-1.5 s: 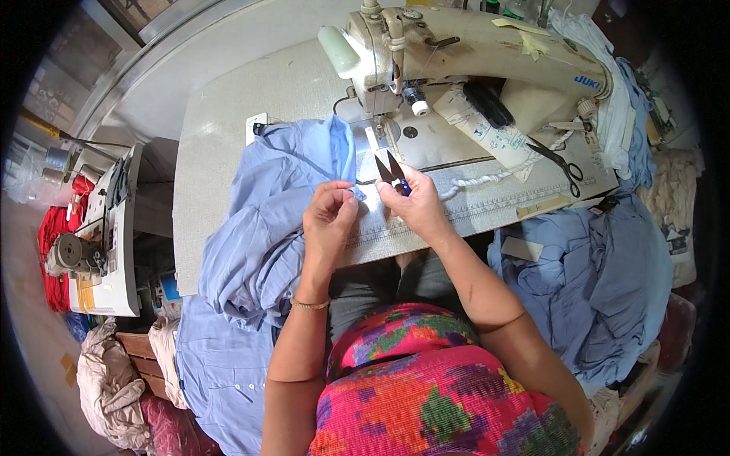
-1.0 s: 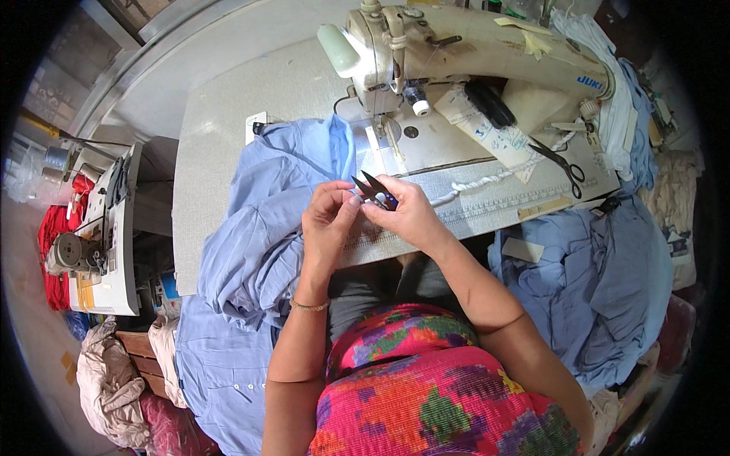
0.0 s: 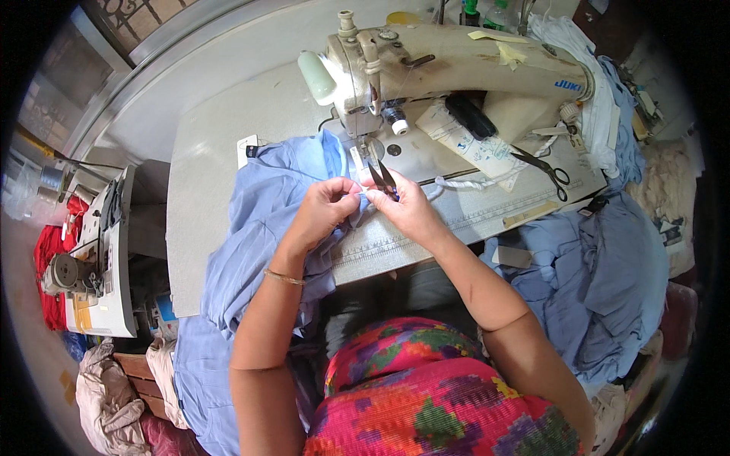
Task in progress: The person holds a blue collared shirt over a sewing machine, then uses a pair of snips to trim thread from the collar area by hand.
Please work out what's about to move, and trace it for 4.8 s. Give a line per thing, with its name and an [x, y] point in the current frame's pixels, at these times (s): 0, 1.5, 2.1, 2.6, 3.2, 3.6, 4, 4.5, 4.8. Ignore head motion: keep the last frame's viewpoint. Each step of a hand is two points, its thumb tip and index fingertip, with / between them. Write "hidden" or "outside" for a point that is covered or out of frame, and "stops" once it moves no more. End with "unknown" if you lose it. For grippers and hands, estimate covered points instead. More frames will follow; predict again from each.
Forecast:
thread snips with blue handle: [386, 184] [392, 191] [387, 195] stops
left hand: [361, 197]/[362, 197] [356, 213]/[357, 208] [360, 217]/[357, 214] [354, 221]/[355, 218] [349, 216]/[352, 220] [343, 216]/[340, 213] [356, 219]/[354, 216] [353, 229]/[357, 229] [324, 212]/[328, 210]
right hand: [370, 194]/[365, 186] [372, 206]/[369, 193] [369, 210]/[368, 196] stops

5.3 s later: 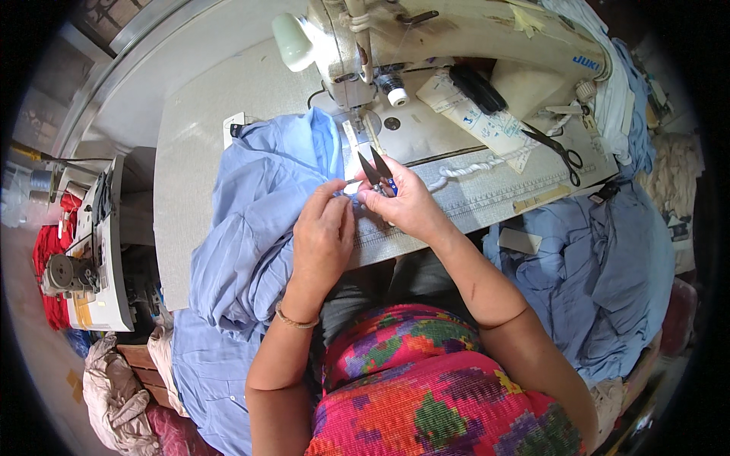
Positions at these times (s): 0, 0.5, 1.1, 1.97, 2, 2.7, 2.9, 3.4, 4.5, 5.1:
left hand: [347, 206]/[346, 200] [343, 212]/[346, 210] [301, 195]/[302, 186] [347, 206]/[346, 204] [347, 206]/[346, 204] [350, 212]/[350, 209] [352, 208]/[350, 205] [349, 206]/[351, 207] [352, 212]/[349, 210] [340, 211]/[335, 209]

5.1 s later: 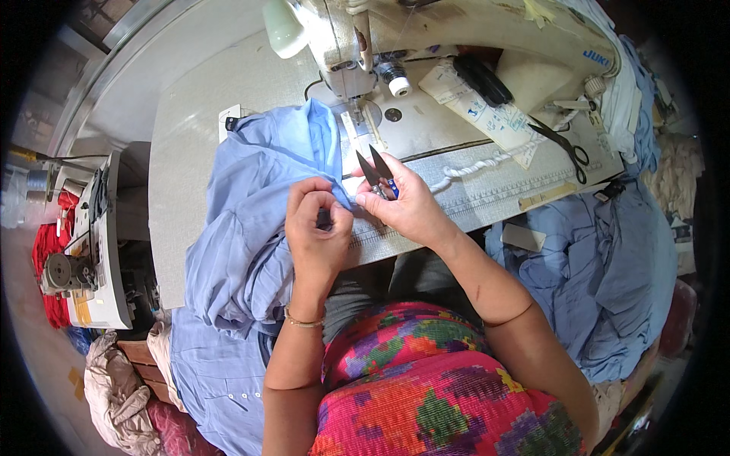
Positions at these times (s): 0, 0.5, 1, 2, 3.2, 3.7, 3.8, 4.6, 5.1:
light blue collared shirt: [259, 204] [260, 204] [261, 203] [250, 211] [281, 221] [277, 222] [277, 221] [277, 220] [296, 212]
thread snips with blue handle: [380, 177] [379, 177] [378, 179] [388, 176] [390, 171] [389, 173] [389, 171] [404, 165] [414, 167]
left hand: [338, 207]/[333, 205] [349, 208]/[346, 202] [339, 209]/[335, 205] [336, 194]/[336, 182] [276, 189]/[274, 180] [268, 185]/[276, 185] [265, 183]/[274, 184] [280, 188]/[283, 178] [296, 189]/[294, 193]
right hand: [361, 195]/[358, 176] [360, 196]/[358, 176] [360, 196]/[360, 177] [364, 194]/[360, 167] [359, 192]/[365, 177] [365, 188]/[359, 176] [366, 186]/[360, 176] [380, 176]/[375, 163] [412, 150]/[395, 141]

